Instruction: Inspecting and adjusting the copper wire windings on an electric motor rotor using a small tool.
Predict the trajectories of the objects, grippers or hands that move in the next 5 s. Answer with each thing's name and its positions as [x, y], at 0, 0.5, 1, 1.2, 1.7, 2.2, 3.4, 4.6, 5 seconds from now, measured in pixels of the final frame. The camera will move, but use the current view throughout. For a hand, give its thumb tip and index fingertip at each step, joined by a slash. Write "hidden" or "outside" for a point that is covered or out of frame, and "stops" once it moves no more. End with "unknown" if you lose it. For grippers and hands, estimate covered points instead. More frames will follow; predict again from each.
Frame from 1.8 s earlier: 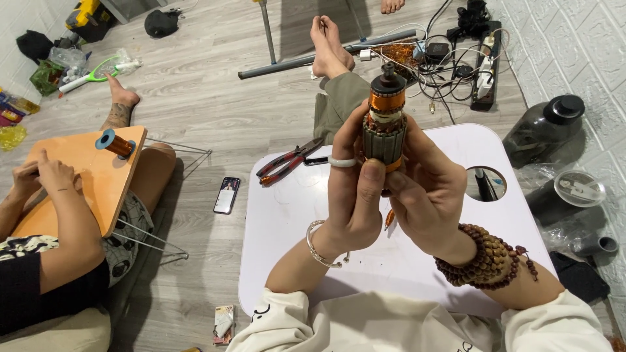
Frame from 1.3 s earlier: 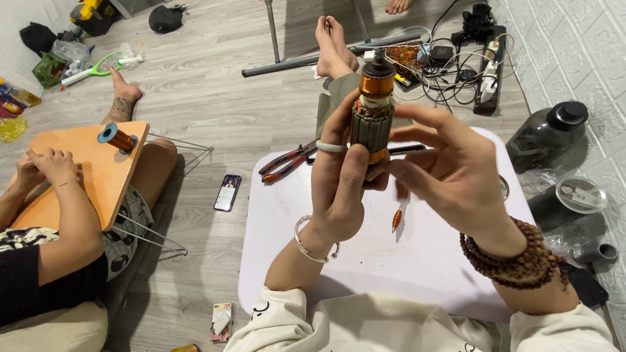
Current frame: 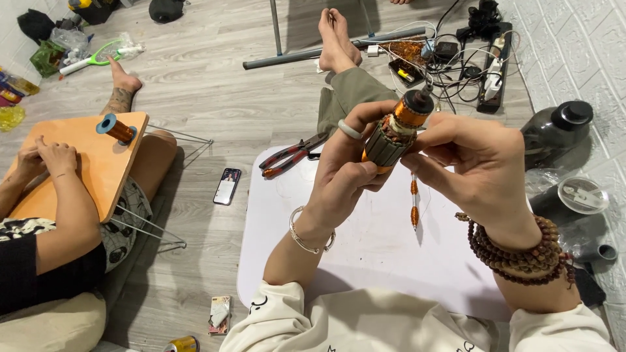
motor rotor with copper windings: [390, 140] [393, 136] [406, 126] [400, 126] [396, 132] [396, 135] [397, 143] stops
left hand: [371, 173]/[394, 105] [386, 166]/[398, 104] [385, 137]/[406, 95] [378, 135]/[399, 94] [385, 163]/[394, 98] [383, 164]/[397, 102] [380, 172]/[405, 119] [388, 178]/[404, 122] [388, 178]/[404, 121]
right hand: [405, 165]/[410, 149] [406, 167]/[410, 149] [408, 163]/[409, 145] [405, 163]/[406, 142] [405, 165]/[408, 150] [402, 169]/[403, 154] [398, 180]/[403, 162] [406, 187]/[404, 165] [402, 183]/[403, 169]

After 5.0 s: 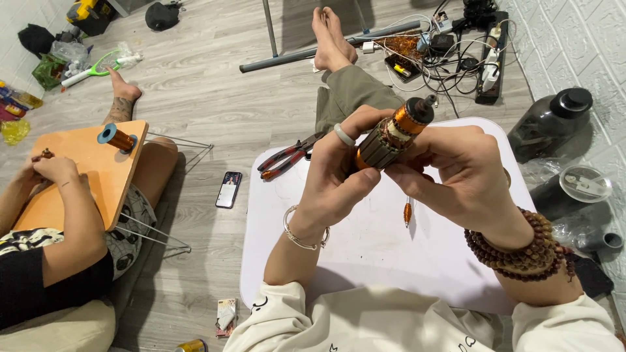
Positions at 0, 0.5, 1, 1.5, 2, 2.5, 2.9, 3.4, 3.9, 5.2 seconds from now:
motor rotor with copper windings: [385, 143] [384, 143] [397, 128] [384, 126] [388, 126] [393, 128] [392, 125] [390, 127] stops
orange and silver pen: [408, 202] [403, 202] [410, 197] [401, 195] [411, 195] [409, 194] [409, 191] [417, 188] [409, 192] [407, 193]
left hand: [379, 177]/[393, 119] [376, 177]/[391, 119] [374, 142]/[397, 100] [354, 126]/[376, 94] [367, 145]/[384, 96] [378, 152]/[393, 101] [373, 139]/[384, 96] [371, 145]/[389, 100] [380, 162]/[390, 105] [370, 164]/[392, 106]
right hand: [394, 182]/[395, 167] [392, 181]/[394, 167] [399, 167]/[396, 153] [393, 161]/[392, 155] [396, 161]/[393, 151] [396, 164]/[398, 153] [398, 162]/[398, 150] [398, 162]/[397, 151] [398, 167]/[399, 158] [397, 169]/[395, 159]

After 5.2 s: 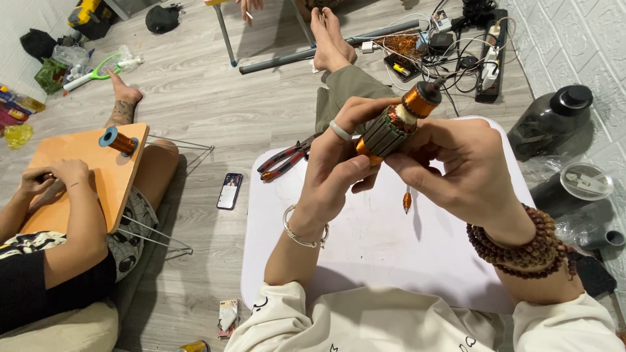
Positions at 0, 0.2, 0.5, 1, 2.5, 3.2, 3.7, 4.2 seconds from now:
left hand: [369, 163]/[392, 104] [368, 163]/[390, 102] [367, 163]/[385, 105] [367, 162]/[381, 103] [379, 149]/[375, 92] [357, 132]/[383, 100] [363, 147]/[384, 99] [357, 146]/[380, 99]

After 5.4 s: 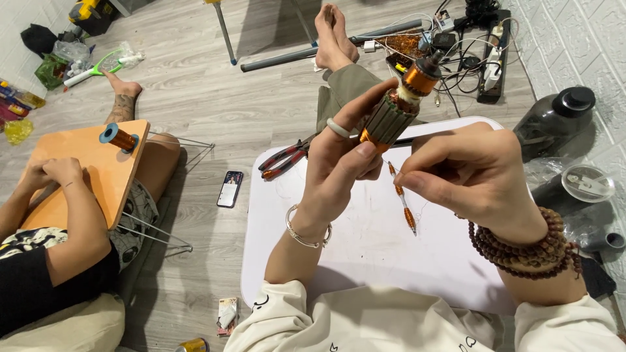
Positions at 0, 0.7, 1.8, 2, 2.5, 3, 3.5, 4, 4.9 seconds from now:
motor rotor with copper windings: [390, 119] [375, 120] [383, 141] [381, 142] [381, 136] [394, 125] [387, 131] stops
left hand: [373, 149]/[384, 86] [368, 150]/[367, 87] [358, 169]/[384, 109] [360, 172]/[382, 109] [365, 168]/[383, 106] [370, 141]/[392, 99] [369, 157]/[386, 105] [370, 159]/[384, 104] [374, 151]/[385, 101]
right hand: [407, 184]/[407, 185] [420, 167]/[420, 158] [400, 163]/[402, 153] [400, 166]/[400, 154] [398, 158]/[400, 143] [395, 158]/[399, 149] [394, 161]/[394, 150] [397, 162]/[395, 146] [401, 156]/[400, 149]

